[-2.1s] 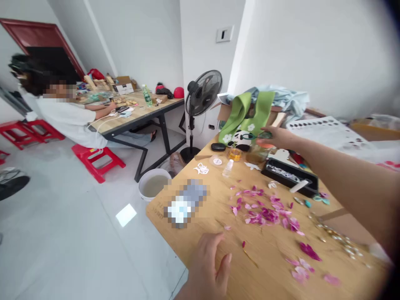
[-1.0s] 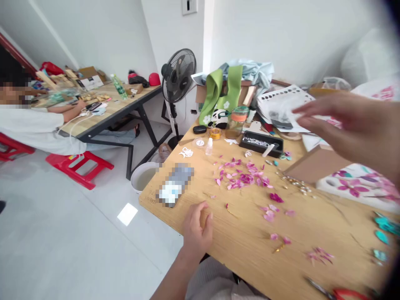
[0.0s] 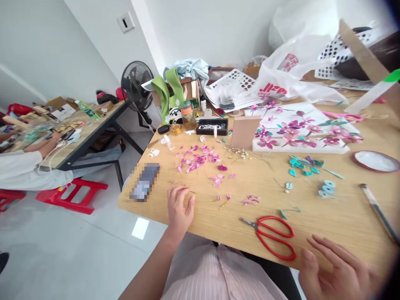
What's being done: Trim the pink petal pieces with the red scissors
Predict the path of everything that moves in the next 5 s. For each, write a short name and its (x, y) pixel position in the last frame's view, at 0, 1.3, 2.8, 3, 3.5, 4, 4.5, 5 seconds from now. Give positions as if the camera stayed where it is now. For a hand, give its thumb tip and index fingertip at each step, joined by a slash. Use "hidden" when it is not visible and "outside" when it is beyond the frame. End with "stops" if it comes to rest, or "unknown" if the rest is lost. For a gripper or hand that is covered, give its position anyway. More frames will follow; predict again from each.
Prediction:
red-handled scissors: (266, 231) (266, 231) (266, 231) (266, 231) (266, 231) (266, 231) (264, 229) (308, 233)
teal leaf on a wire: (283, 215) (283, 215) (286, 213) (289, 195) (288, 164) (278, 171) stops
left hand: (192, 195)/(192, 190) (228, 202)/(230, 203) (230, 208)/(235, 210) (225, 208)/(229, 209) (216, 206)/(220, 207) stops
right hand: (297, 254)/(313, 236) (312, 237)/(312, 230) (289, 217)/(287, 221) (292, 197)/(289, 201) (291, 164)/(285, 166) (315, 210)/(309, 207) (273, 240)/(266, 229) (311, 236)/(307, 230)

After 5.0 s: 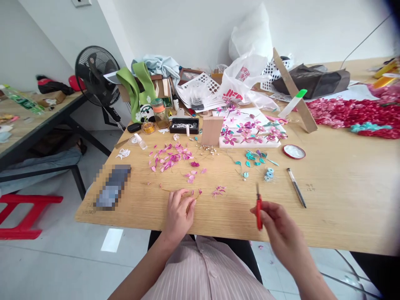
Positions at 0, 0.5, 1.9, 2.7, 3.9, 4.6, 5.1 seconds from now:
red-handled scissors: (259, 210) (277, 220) (236, 208) (246, 210) (222, 157) (224, 158) (219, 165)
small light pink petal piece: (191, 178) (191, 178) (191, 178) (189, 179) (211, 162) (210, 162) (205, 157)
left hand: (193, 201)/(196, 200) (197, 198)/(198, 199) (167, 201)/(170, 204) (191, 192)/(194, 194) (211, 165)/(210, 166) (211, 160)/(210, 165) (207, 157)/(205, 161)
right hand: (260, 212)/(258, 208) (277, 218)/(263, 217) (222, 214)/(225, 215) (233, 214)/(236, 219) (210, 162)/(215, 161) (212, 162)/(215, 160) (209, 163)/(212, 168)

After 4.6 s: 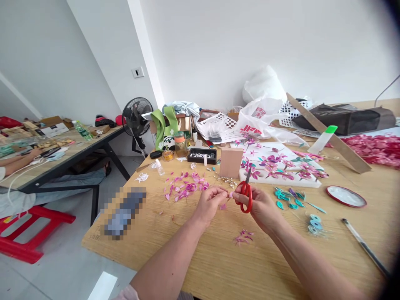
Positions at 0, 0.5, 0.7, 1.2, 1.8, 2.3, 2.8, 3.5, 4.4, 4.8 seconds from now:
red-handled scissors: (246, 193) (240, 199) (238, 206) (240, 209) (244, 215) (245, 214) (245, 215) (246, 216) (248, 217) (250, 218)
small light pink petal piece: (230, 195) (223, 189) (222, 188) (223, 189) (226, 193) (229, 194) (229, 195) (228, 195) (229, 197) (230, 198)
left hand: (231, 193)/(230, 198) (226, 189)/(224, 192) (224, 187)/(222, 190) (225, 187)/(222, 192) (228, 191)/(225, 194) (232, 195)/(229, 198) (232, 197)/(230, 199) (231, 196)/(230, 198) (232, 198)/(231, 201) (233, 200)/(231, 202)
right hand: (232, 195)/(236, 194) (229, 195)/(233, 203) (225, 200)/(229, 212) (227, 202)/(230, 216) (229, 210)/(238, 222) (234, 205)/(236, 221) (231, 209)/(235, 222) (231, 210)/(238, 223) (233, 213)/(245, 225) (235, 217)/(251, 227)

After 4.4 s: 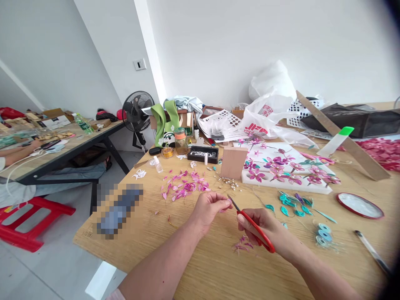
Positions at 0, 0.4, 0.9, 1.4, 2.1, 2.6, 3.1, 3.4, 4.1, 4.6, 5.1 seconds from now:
red-handled scissors: (250, 224) (253, 225) (254, 226) (255, 228) (256, 228) (257, 228) (257, 220) (254, 212) (264, 203) (259, 208) (250, 213)
small light pink petal piece: (229, 200) (230, 202) (230, 203) (231, 205) (232, 205) (232, 207) (232, 208) (240, 217) (244, 203) (240, 206) (233, 200)
left hand: (233, 202)/(232, 205) (233, 205)/(231, 206) (234, 205)/(231, 205) (234, 207)/(231, 208) (234, 208)/(231, 208) (235, 208)/(231, 207) (236, 209)/(233, 209) (244, 218)/(238, 217) (237, 201)/(227, 199) (241, 206)/(238, 207) (232, 200)/(232, 205)
right hand: (233, 220)/(246, 232) (235, 224)/(252, 235) (236, 225)/(254, 235) (237, 227)/(255, 238) (238, 228)/(257, 236) (239, 230)/(260, 237) (240, 225)/(255, 230) (239, 222)/(244, 216) (247, 203)/(250, 201) (242, 208)/(245, 206) (238, 211)/(241, 218)

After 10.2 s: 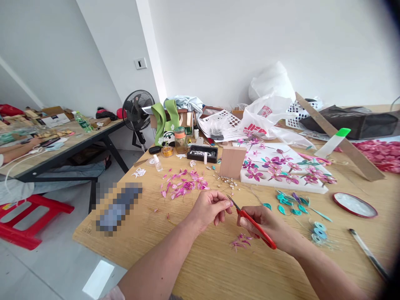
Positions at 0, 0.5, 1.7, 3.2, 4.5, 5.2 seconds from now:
red-handled scissors: (251, 223) (251, 222) (250, 219) (257, 230) (258, 222) (257, 227)
small light pink petal piece: (231, 202) (231, 202) (233, 201) (223, 203) (225, 194) (224, 193)
left hand: (234, 203)/(231, 206) (234, 202)/(230, 205) (237, 202)/(234, 204) (222, 201)/(219, 203) (228, 200)/(228, 193) (226, 193)/(223, 196)
right hand: (236, 224)/(251, 230) (235, 223)/(250, 229) (234, 218)/(250, 225) (241, 235)/(258, 241) (244, 222)/(249, 235) (247, 219)/(247, 241)

